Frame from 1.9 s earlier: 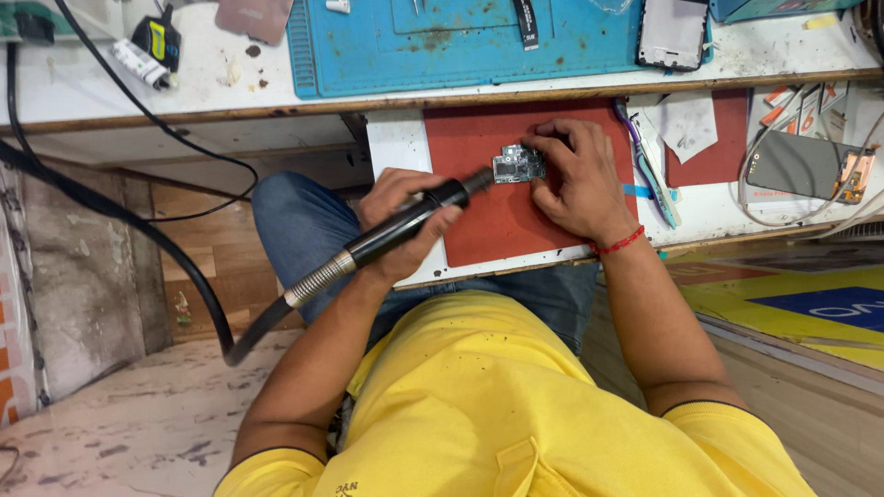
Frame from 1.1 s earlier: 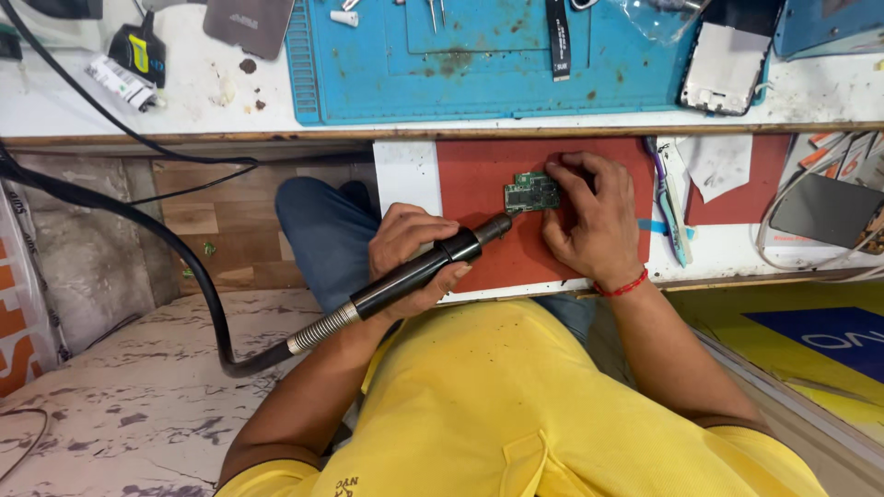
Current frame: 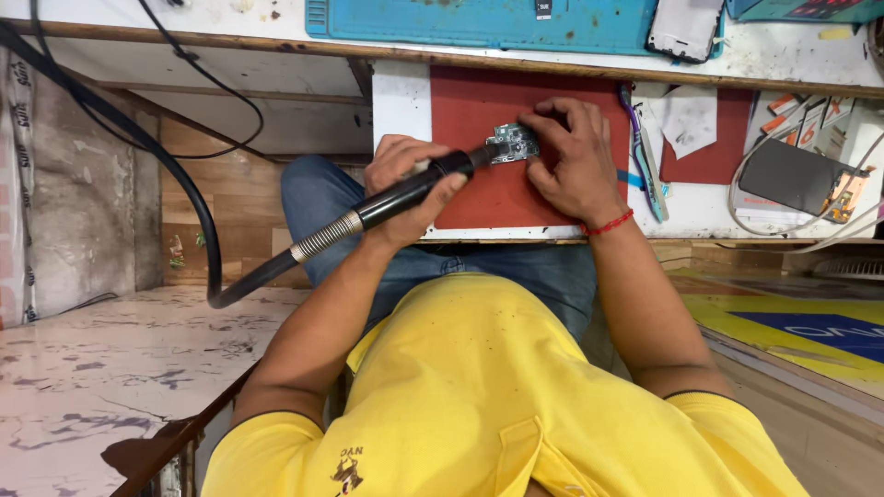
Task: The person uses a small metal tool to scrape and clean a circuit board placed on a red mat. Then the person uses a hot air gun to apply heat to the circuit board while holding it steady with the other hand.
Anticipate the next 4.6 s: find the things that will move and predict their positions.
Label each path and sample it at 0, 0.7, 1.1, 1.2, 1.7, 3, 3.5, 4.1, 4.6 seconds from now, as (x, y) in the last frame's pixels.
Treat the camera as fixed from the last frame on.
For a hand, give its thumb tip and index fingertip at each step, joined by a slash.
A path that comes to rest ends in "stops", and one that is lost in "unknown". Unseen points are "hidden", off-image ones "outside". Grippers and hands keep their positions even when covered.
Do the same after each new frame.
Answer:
black hot air gun: (405, 196) (395, 177) (402, 185) (392, 180) (410, 184) (410, 186) (402, 183) (404, 186) (393, 178)
small green circuit board: (514, 144) (511, 133) (506, 129) (506, 130) (504, 131) (499, 133) (496, 134) (499, 126) (507, 122)
left hand: (455, 172)/(435, 149) (451, 163)/(433, 144) (453, 164)/(434, 139) (456, 167)/(436, 142) (466, 176)/(449, 148) (471, 185)/(454, 153) (462, 178)/(445, 148) (456, 168)/(441, 147) (455, 171)/(437, 148)
right hand: (529, 156)/(518, 108) (530, 148)/(524, 102) (528, 148)/(525, 103) (526, 149)/(525, 103) (518, 145)/(517, 92) (512, 147)/(509, 98) (517, 147)/(513, 102) stops

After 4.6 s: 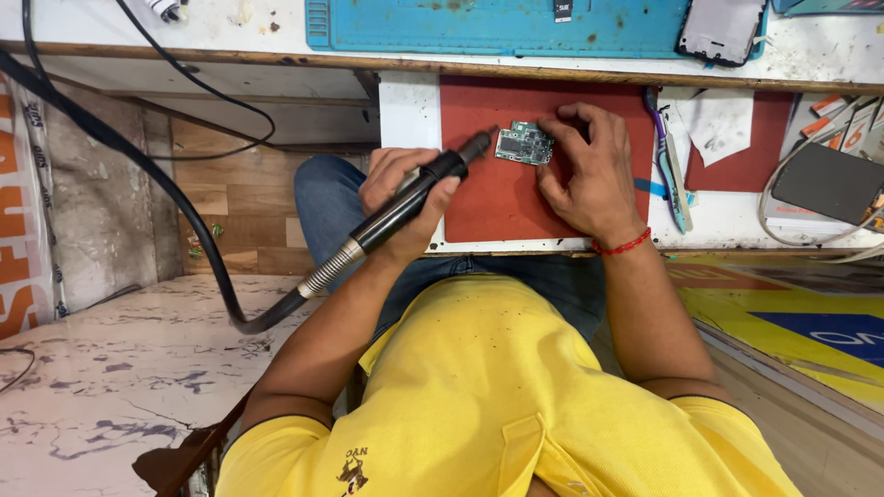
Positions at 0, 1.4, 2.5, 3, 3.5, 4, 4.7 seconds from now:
black hot air gun: (402, 206) (413, 214) (415, 217) (420, 219) (418, 214) (401, 201) (393, 205)
right hand: (537, 163)/(535, 113) (551, 155)/(546, 113) (522, 170)/(524, 112) (516, 157)/(513, 99) (516, 161)/(535, 119) (531, 166)/(539, 126) (553, 146)/(550, 100)

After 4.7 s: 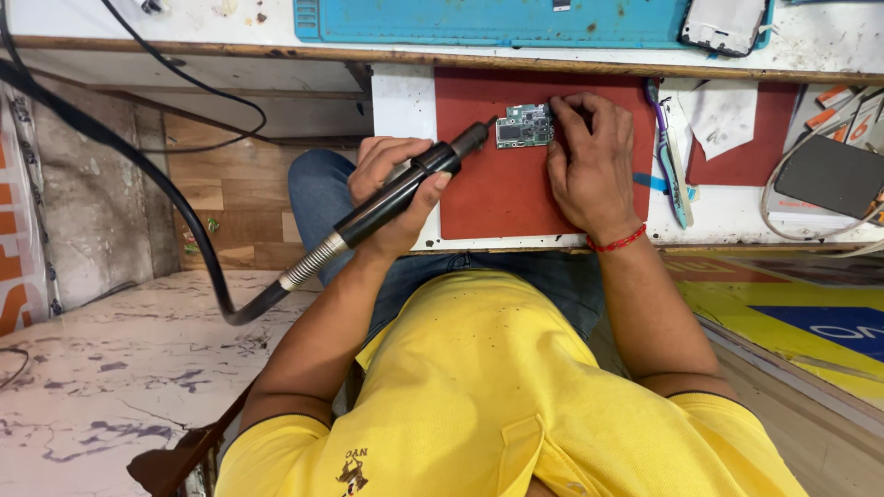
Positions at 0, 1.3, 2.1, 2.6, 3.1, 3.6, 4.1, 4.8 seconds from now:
black hot air gun: (388, 202) (403, 213) (393, 200) (396, 207) (406, 216) (408, 214) (402, 204) (400, 201)
small green circuit board: (525, 127) (503, 147) (515, 139) (521, 127) (515, 134) (505, 145) stops
left hand: (457, 194)/(441, 167) (461, 193)/(443, 165) (460, 188)/(441, 157) (460, 189)/(440, 160) (465, 194)/(447, 165) (467, 194)/(449, 163) (471, 184)/(450, 149) (470, 197)/(452, 163)
right hand: (551, 140)/(549, 93) (527, 165)/(528, 119) (529, 159)/(531, 108) (550, 148)/(542, 102) (543, 147)/(516, 111) (522, 156)/(520, 103) (527, 165)/(526, 120) (529, 166)/(528, 120)

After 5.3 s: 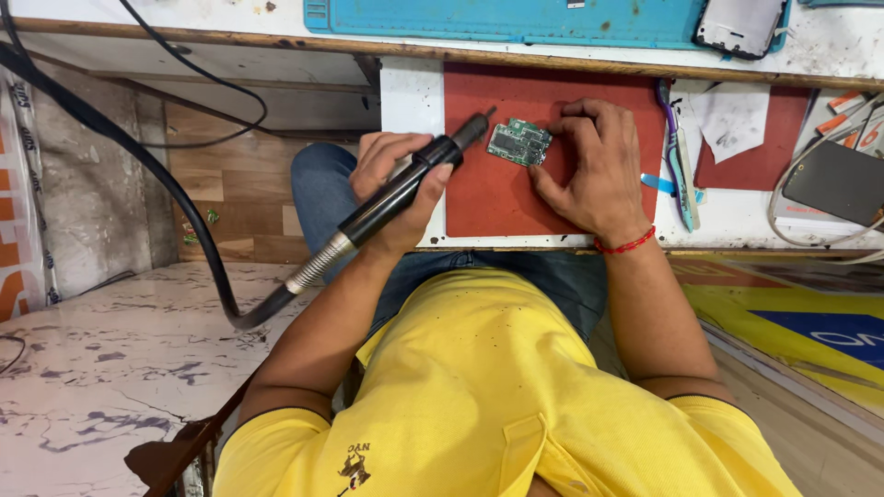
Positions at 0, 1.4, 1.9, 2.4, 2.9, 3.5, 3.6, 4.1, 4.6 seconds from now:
black hot air gun: (392, 197) (399, 196) (401, 197) (407, 206) (411, 208) (401, 196) (410, 206) (395, 194) (390, 202)
right hand: (527, 160)/(549, 119) (533, 190)/(539, 122) (539, 186)/(539, 129) stops

